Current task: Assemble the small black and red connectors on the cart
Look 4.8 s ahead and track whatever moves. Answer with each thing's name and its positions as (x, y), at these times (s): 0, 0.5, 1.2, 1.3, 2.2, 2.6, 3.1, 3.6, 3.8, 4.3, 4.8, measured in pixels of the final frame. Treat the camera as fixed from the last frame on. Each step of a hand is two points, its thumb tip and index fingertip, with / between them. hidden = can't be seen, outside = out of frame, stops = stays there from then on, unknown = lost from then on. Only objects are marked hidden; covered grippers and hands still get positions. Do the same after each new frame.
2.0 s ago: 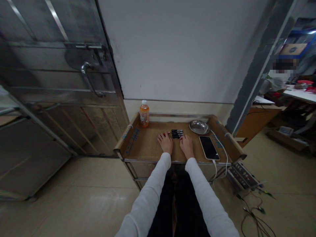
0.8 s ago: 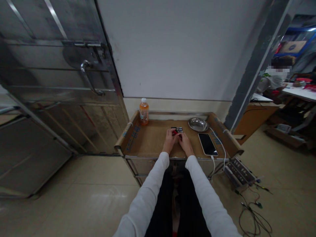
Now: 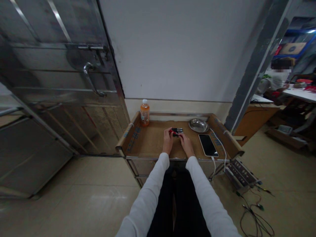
left hand: (172, 132)/(172, 129) (170, 132)/(171, 129) (179, 140)/(180, 139) (178, 139)/(179, 138) (176, 138)/(178, 136) (176, 138)/(176, 137) (175, 137)/(175, 136) (169, 137)/(170, 131) stops
right hand: (180, 137)/(178, 135) (180, 137)/(178, 134) (183, 134)/(182, 134) (183, 135)/(181, 134) (181, 137)/(179, 137) (182, 138)/(179, 135) (183, 139)/(181, 137) (185, 139)/(187, 133) stops

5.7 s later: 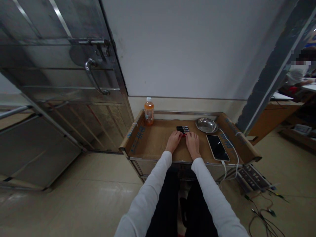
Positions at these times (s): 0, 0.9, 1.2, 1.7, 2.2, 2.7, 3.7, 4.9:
red-capped marker-like connector: (184, 135) (184, 133) (183, 137) (183, 134) (171, 132) (168, 130) stops
black-capped marker-like connector: (183, 133) (183, 133) (183, 133) (183, 133) (183, 133) (183, 134) (183, 133) (170, 133)
left hand: (181, 135)/(182, 135) (183, 138)/(184, 133) (183, 139)/(182, 137) (183, 136)/(182, 135) (173, 133)/(174, 133) (180, 136)/(181, 136) (182, 137)/(184, 133) (168, 135)/(169, 133)

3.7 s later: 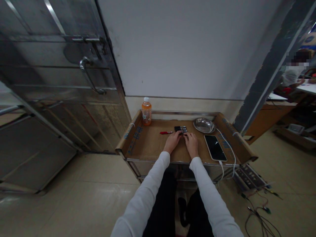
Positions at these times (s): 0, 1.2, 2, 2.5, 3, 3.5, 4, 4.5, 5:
black-capped marker-like connector: (181, 134) (168, 134) (166, 131) stops
black-capped marker-like connector: (181, 131) (181, 131) (181, 131) (181, 133) (183, 135) (178, 132) (166, 134) stops
left hand: (180, 137)/(182, 133) (166, 135)/(167, 133) (180, 134)/(180, 134) (181, 135)/(182, 133) (182, 136)/(182, 135) (179, 135)/(179, 133) (165, 135)/(167, 133) (177, 133)/(178, 130) (179, 133)/(181, 133)
right hand: (185, 136)/(184, 135) (186, 137)/(184, 132) (186, 134)/(185, 134) (185, 135)/(183, 133) (191, 135)/(189, 134) (186, 135)/(183, 128) (186, 135)/(184, 131) (186, 134)/(185, 131) (185, 134)/(183, 133)

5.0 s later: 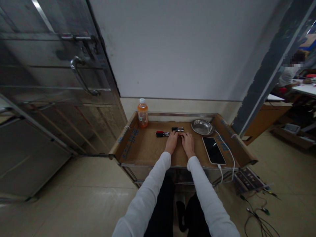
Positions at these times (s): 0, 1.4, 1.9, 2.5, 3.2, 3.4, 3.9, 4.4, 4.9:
black-capped marker-like connector: (178, 130) (180, 138) (177, 137) (163, 136) stops
black-capped marker-like connector: (177, 128) (177, 128) (177, 128) (177, 128) (177, 128) (177, 129) (177, 128) (182, 137) (178, 136)
left hand: (177, 136)/(179, 135) (178, 139)/(178, 138) (176, 140)/(178, 136) (161, 138)/(163, 136) (175, 133)/(177, 132) (176, 134)/(178, 133) (178, 134)/(181, 129) (181, 137)/(181, 136) (178, 139)/(179, 137)
right hand: (183, 137)/(181, 136) (188, 138)/(185, 137) (183, 138)/(180, 133) (180, 134)/(178, 130) (183, 133)/(181, 132) (182, 133)/(180, 133) (184, 135)/(181, 134) (188, 137)/(185, 136) (184, 139)/(180, 135)

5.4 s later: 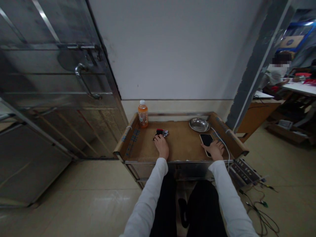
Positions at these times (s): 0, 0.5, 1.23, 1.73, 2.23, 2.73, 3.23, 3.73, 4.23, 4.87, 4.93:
black-capped marker-like connector: (159, 137) (159, 136) (158, 138) (166, 137) (176, 130) (174, 132) stops
left hand: (161, 138)/(162, 137) (164, 140)/(165, 137) (158, 141)/(159, 138) (167, 139)/(167, 136) (174, 126)/(174, 123) (171, 131)/(170, 130) (171, 131)/(171, 131) (173, 138)/(177, 134) (173, 138)/(177, 136) (171, 134)/(174, 133) (171, 134)/(174, 133)
right hand: (203, 143)/(216, 141) (203, 144)/(217, 142) (180, 142)/(180, 140) (171, 134)/(169, 135) (179, 134)/(179, 132) (180, 135)/(180, 132) (184, 134)/(182, 134) (177, 137)/(174, 136) (181, 137)/(176, 134) (180, 135)/(178, 135) (181, 135)/(179, 135)

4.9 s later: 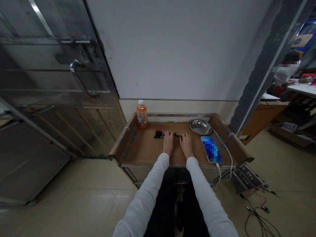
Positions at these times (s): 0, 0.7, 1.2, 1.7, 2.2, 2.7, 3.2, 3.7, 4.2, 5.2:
black-capped marker-like connector: (160, 136) (160, 136) (160, 136) (160, 136) (160, 136) (160, 136) (160, 136) (161, 136) (163, 140) (172, 138)
black-capped marker-like connector: (160, 138) (160, 138) (166, 142) (174, 138) (170, 137) (175, 138) stops
left hand: (171, 136)/(173, 135) (156, 141)/(158, 137) (161, 142)/(162, 140) (172, 136)/(171, 131) (164, 135)/(164, 133) (172, 138)/(174, 137) (173, 138)/(175, 137) (157, 138)/(158, 134) (160, 142)/(160, 143) (171, 140)/(171, 139)
right hand: (181, 137)/(179, 137) (182, 139)/(179, 139) (177, 142)/(174, 138) (176, 142)/(175, 138) (179, 138)/(177, 138) (177, 140)/(175, 138) (182, 139)/(178, 137) (182, 140)/(178, 139) (175, 143)/(172, 137) (179, 139)/(176, 136)

